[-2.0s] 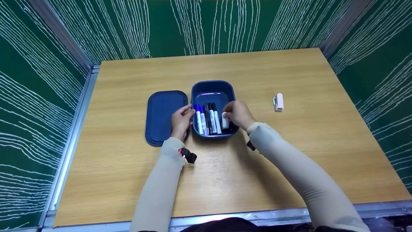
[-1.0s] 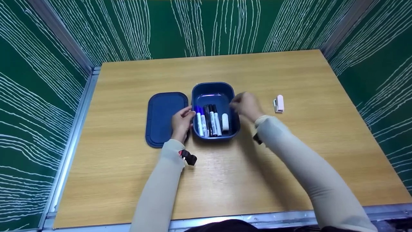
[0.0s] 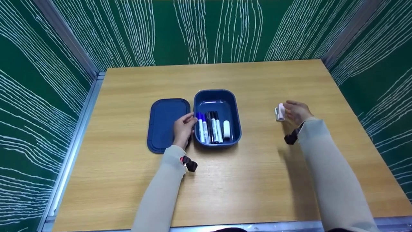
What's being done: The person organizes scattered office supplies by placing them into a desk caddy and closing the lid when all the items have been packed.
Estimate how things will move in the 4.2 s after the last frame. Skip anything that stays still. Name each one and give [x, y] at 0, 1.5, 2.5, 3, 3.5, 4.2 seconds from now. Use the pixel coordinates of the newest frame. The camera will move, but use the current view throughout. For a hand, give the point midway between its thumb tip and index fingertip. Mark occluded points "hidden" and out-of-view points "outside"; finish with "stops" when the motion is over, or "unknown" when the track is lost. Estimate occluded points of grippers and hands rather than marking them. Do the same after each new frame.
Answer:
small pale pink stapler: [281, 112] [281, 112] [264, 103] [248, 101] [242, 99] [231, 101]
right hand: [293, 102] [291, 108] [273, 99] [257, 96] [250, 95] [240, 95]

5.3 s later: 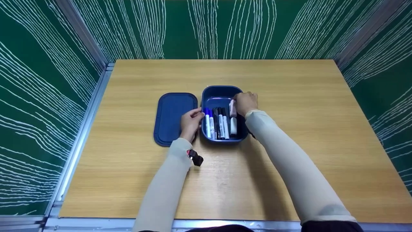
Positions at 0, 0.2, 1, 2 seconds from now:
left hand: [211, 110] [211, 110] [211, 110] [165, 131]
right hand: [243, 100] [245, 103] [251, 99] [222, 71]

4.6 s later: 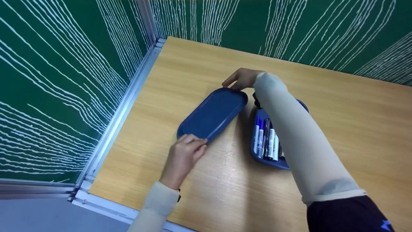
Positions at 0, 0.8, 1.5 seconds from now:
dark blue plastic lid: [212, 116] [203, 107] hidden
left hand: [215, 141] [189, 128] unknown

